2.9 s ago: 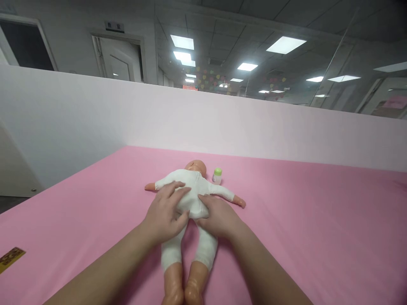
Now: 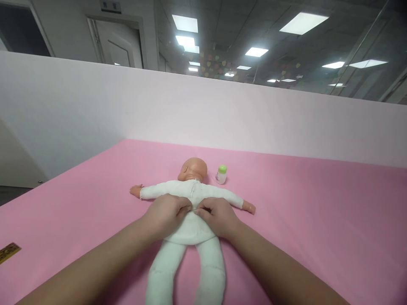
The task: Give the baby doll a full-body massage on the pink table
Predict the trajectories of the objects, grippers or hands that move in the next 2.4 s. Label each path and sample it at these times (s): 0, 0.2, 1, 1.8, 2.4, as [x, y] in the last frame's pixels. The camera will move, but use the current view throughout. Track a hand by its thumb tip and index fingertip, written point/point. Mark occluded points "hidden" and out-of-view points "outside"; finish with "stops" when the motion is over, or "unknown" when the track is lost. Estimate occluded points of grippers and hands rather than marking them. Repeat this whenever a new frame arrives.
right hand: [198, 210]/[199, 216] [197, 212]/[197, 208] [202, 207]/[199, 190] stops

